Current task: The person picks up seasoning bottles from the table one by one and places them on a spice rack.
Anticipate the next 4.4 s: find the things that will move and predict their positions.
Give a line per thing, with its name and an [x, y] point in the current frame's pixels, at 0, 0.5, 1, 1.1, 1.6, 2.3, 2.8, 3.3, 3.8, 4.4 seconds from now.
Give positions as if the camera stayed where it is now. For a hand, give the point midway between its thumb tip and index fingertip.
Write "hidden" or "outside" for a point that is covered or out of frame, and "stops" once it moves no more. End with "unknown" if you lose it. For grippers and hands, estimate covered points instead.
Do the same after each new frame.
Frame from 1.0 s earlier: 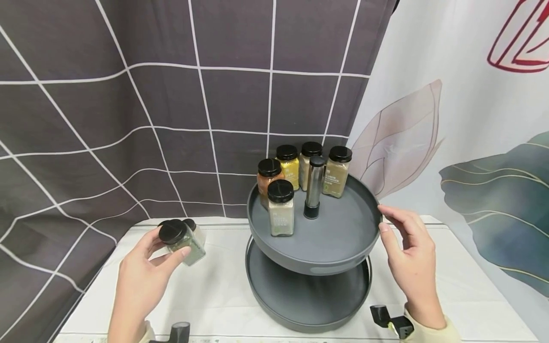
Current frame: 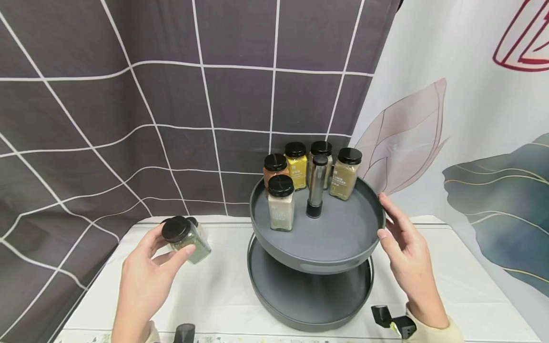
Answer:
green herb jar with black lid: [186, 239] [190, 240] [195, 239] [195, 237] [207, 219] [252, 204] [280, 209] [296, 216] [298, 217] [294, 214]
left hand: [187, 235] [190, 237] [196, 238] [196, 235] [209, 217] [254, 203] [285, 205] [301, 210] [302, 211] [239, 205]
right hand: [385, 216] [384, 219] [385, 219] [385, 218] [390, 219] [386, 225] stops

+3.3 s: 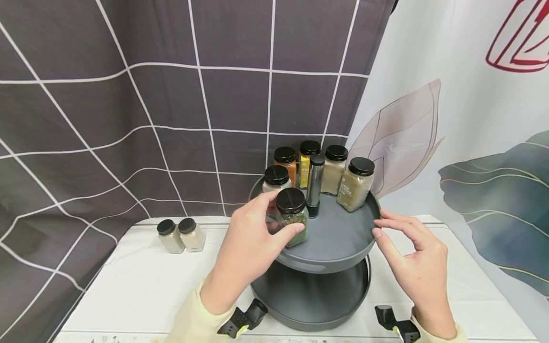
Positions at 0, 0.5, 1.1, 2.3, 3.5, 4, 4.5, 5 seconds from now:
left hand: [298, 210] [300, 211] [237, 206] [166, 217] [172, 235] [172, 237] [171, 238] [167, 239]
right hand: [381, 227] [381, 228] [381, 227] [379, 224] [377, 221] [377, 223] [382, 216] [386, 217]

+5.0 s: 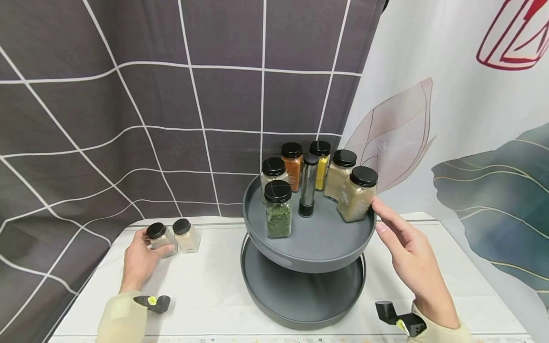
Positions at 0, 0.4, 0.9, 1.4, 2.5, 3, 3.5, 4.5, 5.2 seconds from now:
gray-beige powder jar with black lid: [160, 238] [157, 239] [151, 233] [146, 221] [176, 205] [203, 204] [237, 205] [288, 214] [295, 223]
left hand: [161, 240] [158, 239] [151, 233] [148, 219] [179, 204] [209, 205] [245, 208] [298, 218] [301, 224]

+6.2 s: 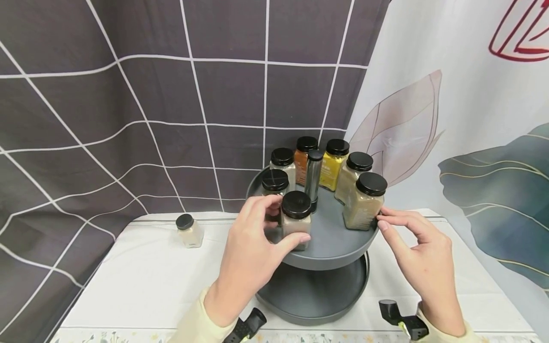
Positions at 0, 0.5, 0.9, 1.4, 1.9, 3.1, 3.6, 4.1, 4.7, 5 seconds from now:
gray-beige powder jar with black lid: [296, 220] [275, 206] stops
left hand: [298, 219] [251, 205] [219, 206] [190, 212] [189, 214] [184, 220] [187, 221] [191, 224] [192, 232] [190, 232]
right hand: [385, 219] [387, 222] [390, 213] [387, 212] [385, 213] [378, 214] [376, 216] [374, 220] [374, 224] [376, 226]

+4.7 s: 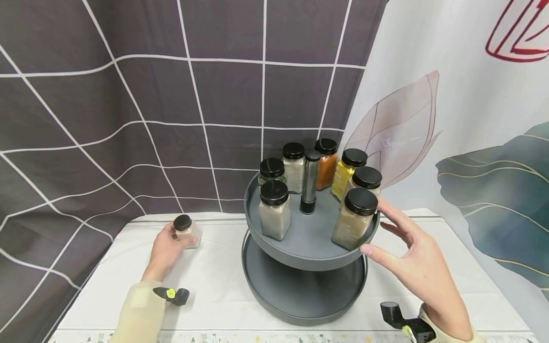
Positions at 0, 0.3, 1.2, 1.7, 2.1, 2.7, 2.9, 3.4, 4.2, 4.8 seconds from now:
cream powder jar with black lid: [187, 231] [185, 230] [180, 226] [181, 217] [182, 211] [186, 207] [194, 207] [234, 210] [286, 213] [299, 220]
left hand: [190, 232] [188, 233] [185, 228] [186, 217] [187, 211] [194, 211] [203, 212] [242, 216] [295, 215] [306, 220]
right hand: [372, 224] [374, 226] [377, 228] [378, 230] [380, 233] stops

